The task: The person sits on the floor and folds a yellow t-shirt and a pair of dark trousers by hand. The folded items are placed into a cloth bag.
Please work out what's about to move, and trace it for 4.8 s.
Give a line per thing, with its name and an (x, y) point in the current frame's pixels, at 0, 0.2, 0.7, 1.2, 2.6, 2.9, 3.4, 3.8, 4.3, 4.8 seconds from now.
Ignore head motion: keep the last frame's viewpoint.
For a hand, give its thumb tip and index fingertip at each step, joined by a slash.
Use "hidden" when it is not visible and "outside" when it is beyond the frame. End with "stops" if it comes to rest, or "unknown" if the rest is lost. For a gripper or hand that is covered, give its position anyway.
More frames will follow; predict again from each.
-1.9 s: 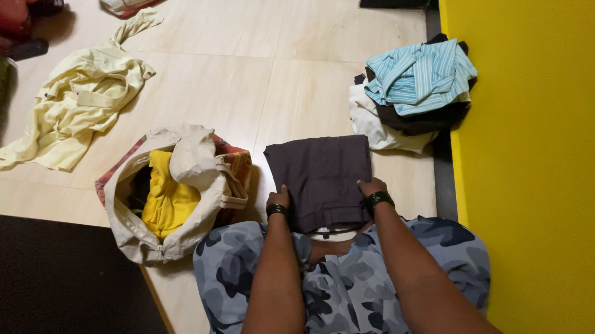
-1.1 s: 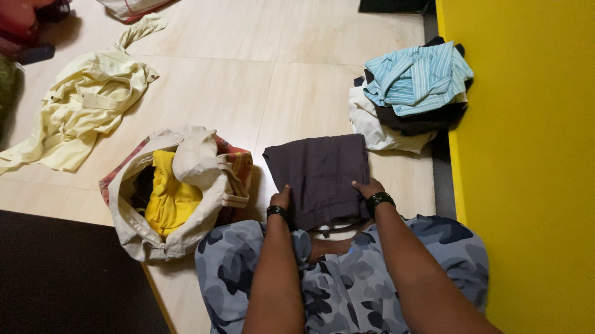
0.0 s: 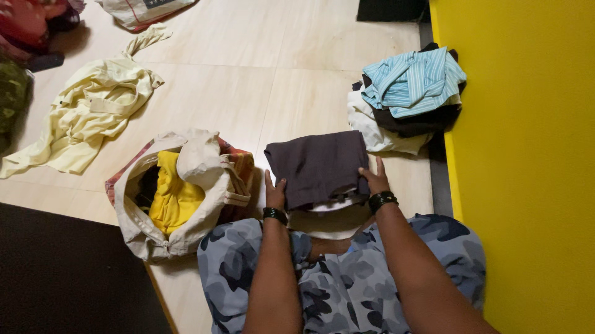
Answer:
dark folded trousers: (318, 170) (319, 170) (325, 185) (317, 156) stops
left hand: (285, 178)/(267, 166) (280, 175)/(275, 160) (249, 176)/(263, 171) (257, 176)/(259, 172) (308, 205)/(300, 191) stops
right hand: (360, 168)/(377, 155) (365, 163)/(365, 154) (396, 152)/(385, 158) (378, 158)/(376, 158) (357, 182)/(361, 174) stops

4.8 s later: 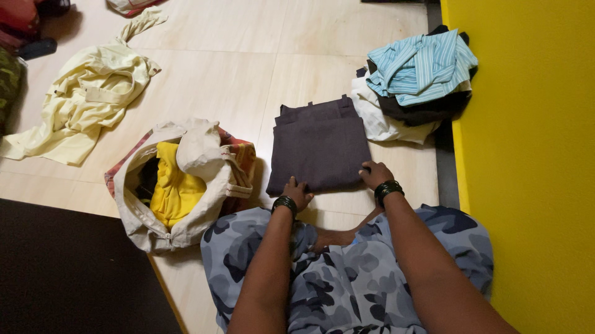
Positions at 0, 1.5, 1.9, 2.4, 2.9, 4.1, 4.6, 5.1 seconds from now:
dark folded trousers: (319, 148) (318, 149) (319, 154) (321, 161) (317, 162) (320, 164) stops
left hand: (313, 195)/(305, 181) (312, 195)/(304, 183) (312, 198)/(305, 189) (310, 198)/(304, 192) (312, 192)/(303, 175) (312, 193)/(298, 171) stops
right hand: (361, 172)/(365, 164) (360, 173)/(364, 168) (362, 174)/(365, 175) (360, 174)/(365, 175) (350, 166)/(361, 152) (342, 183)/(354, 162) stops

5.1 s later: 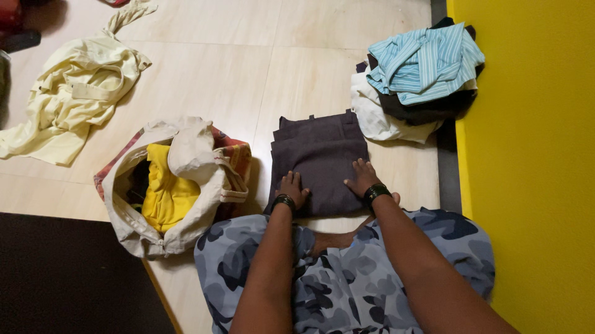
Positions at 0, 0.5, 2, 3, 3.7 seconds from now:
left hand: (309, 190)/(297, 172) (308, 190)/(297, 173) (308, 190)/(297, 174) (323, 190)/(316, 170) (329, 198)/(316, 175)
right hand: (345, 182)/(356, 161) (346, 183)/(356, 161) (346, 183)/(355, 163) (323, 191)/(328, 172) (331, 195)/(331, 173)

